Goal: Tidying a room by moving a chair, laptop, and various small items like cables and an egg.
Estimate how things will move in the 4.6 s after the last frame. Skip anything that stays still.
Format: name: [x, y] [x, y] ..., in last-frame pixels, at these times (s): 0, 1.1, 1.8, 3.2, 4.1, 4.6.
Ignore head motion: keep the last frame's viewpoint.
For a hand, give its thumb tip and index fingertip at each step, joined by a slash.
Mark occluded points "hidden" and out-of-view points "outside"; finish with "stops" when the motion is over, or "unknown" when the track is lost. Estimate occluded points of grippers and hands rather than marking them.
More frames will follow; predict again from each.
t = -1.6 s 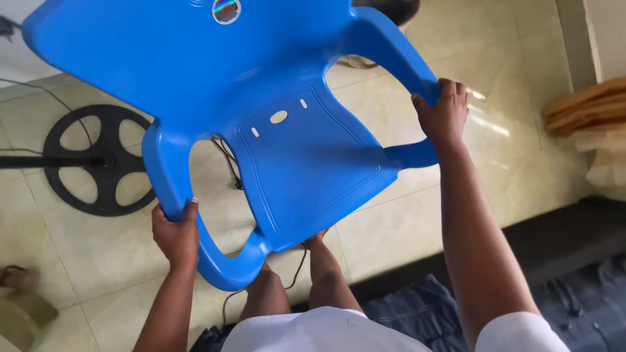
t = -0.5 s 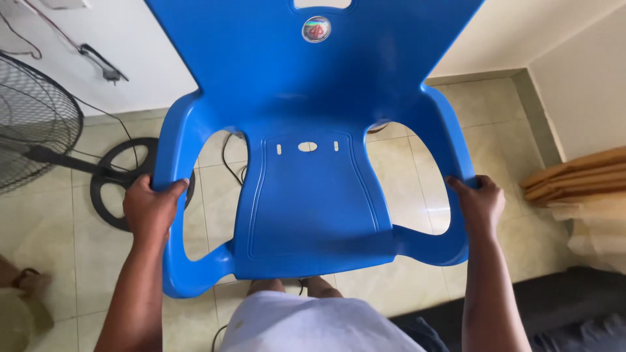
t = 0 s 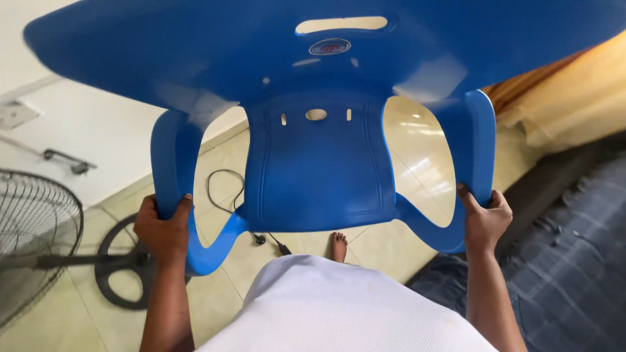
blue plastic armchair: [316, 117] [354, 156] [349, 86] [359, 42] [358, 36] [357, 35]
left hand: [188, 196]/[174, 202] [228, 153]/[214, 149] [247, 46]/[234, 46] outside outside outside
right hand: [462, 186]/[471, 197] [481, 258]/[488, 275] [450, 164]/[458, 180] [425, 118]/[434, 135] [415, 117]/[420, 134] [413, 116]/[419, 132]

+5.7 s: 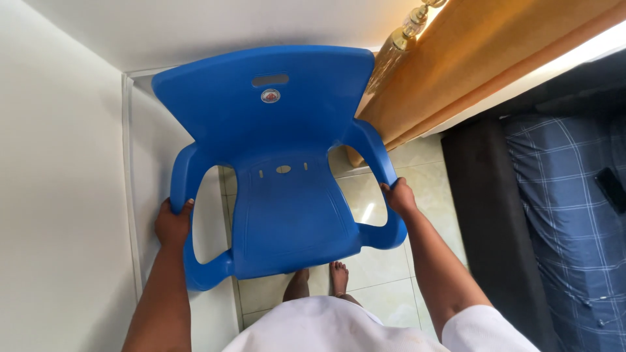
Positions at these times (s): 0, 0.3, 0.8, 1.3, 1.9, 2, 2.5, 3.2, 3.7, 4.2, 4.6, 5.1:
blue plastic armchair: [282, 161] [281, 154] [280, 149] [272, 145] [260, 119] stops
left hand: [192, 199]/[173, 196] [201, 219]/[171, 212] [191, 213]/[168, 199] [203, 223]/[167, 198] [275, 212]/[252, 194] [306, 213]/[286, 193] [482, 236]/[473, 213] outside outside outside outside outside
right hand: [381, 184]/[396, 186] [379, 192]/[399, 187] [385, 202]/[397, 193] [386, 233]/[399, 215] [453, 268]/[453, 263] [475, 277]/[474, 271] [566, 340]/[564, 335] outside outside outside outside outside

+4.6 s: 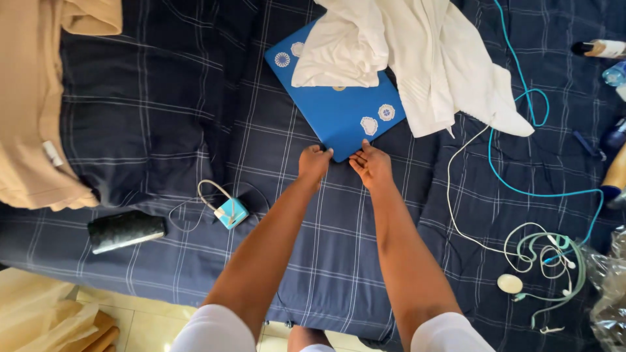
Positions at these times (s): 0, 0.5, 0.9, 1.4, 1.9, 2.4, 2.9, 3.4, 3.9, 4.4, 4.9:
blue HP laptop with stickers: [338, 88] [339, 93] [325, 134] [328, 159] [326, 159] [311, 166] [207, 248] outside outside outside outside
left hand: [333, 151]/[328, 153] [329, 151]/[323, 155] [315, 200]/[310, 195] [297, 221]/[293, 213] [295, 223]/[290, 215] [266, 255]/[258, 230] outside unknown
right hand: [365, 141]/[359, 145] [351, 154]/[353, 159] [338, 200]/[340, 205] [391, 174]/[403, 175] [364, 153]/[371, 170] [359, 173]/[362, 186] [323, 245]/[335, 271] outside unknown

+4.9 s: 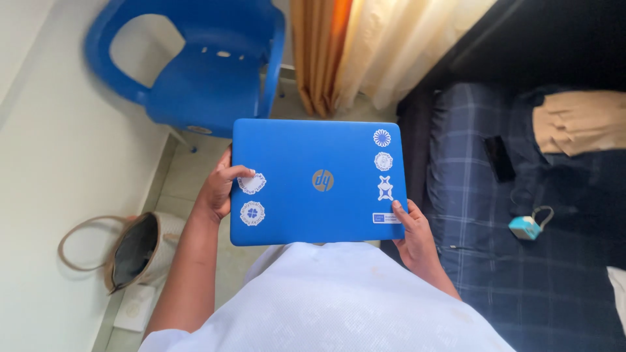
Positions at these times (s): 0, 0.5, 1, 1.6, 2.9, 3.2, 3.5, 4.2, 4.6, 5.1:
blue plastic armchair: [215, 54] [215, 54] [215, 54] [215, 54] [215, 54] [215, 54] [215, 54] [150, 44] [149, 43] [144, 38]
blue HP laptop with stickers: [320, 181] [226, 158] [172, 123] [149, 105] [177, 99] [176, 98] [174, 100] [150, 68] stops
left hand: [250, 173]/[252, 139] [153, 151]/[152, 139] [106, 122]/[96, 108] [97, 84]/[92, 71] [144, 89]/[135, 80] [143, 89]/[133, 81] [141, 88]/[132, 81] [58, 38]/[42, 29] stops
right hand: [396, 203]/[391, 205] [303, 173]/[300, 178] [236, 121]/[239, 125] [193, 118]/[200, 124] [202, 107]/[211, 111] [201, 106]/[209, 108] [205, 111]/[214, 113] [213, 61]/[231, 54] [222, 66]/[234, 62] [220, 63]/[230, 59]

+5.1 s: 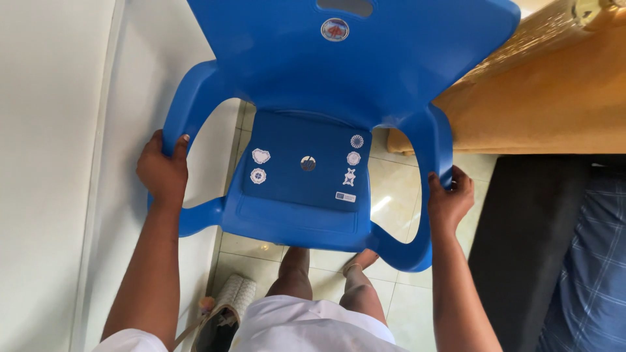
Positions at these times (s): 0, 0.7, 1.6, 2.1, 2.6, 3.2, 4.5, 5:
blue plastic armchair: [313, 129] [315, 128] [490, 97] stops
left hand: [186, 137]/[162, 133] [185, 142]/[160, 136] [368, 257]/[366, 230] outside outside outside outside outside
right hand: [431, 175]/[448, 170] [431, 184]/[453, 175] [494, 336]/[503, 328] outside outside outside outside outside

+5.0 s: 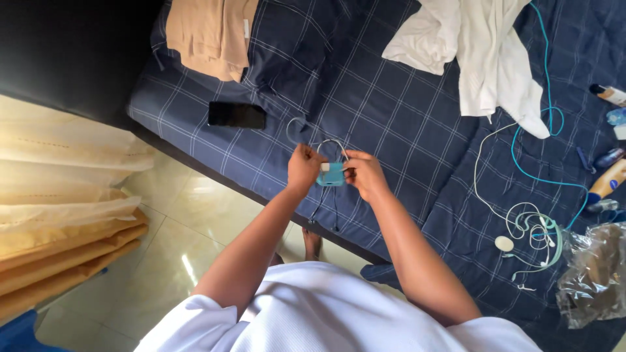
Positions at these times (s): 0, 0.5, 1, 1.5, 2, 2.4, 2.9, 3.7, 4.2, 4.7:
small turquoise gadget with loop strap and thin cord: [331, 174] [318, 187] [320, 191] [239, 244] outside outside outside outside outside outside
left hand: [319, 158]/[312, 157] [319, 166]/[324, 149] [334, 164]/[341, 145] [209, 215]/[211, 197] outside outside outside outside outside outside
right hand: [344, 163]/[342, 153] [347, 158]/[342, 157] [344, 161]/[346, 157] [226, 212]/[224, 204] outside outside outside outside outside outside

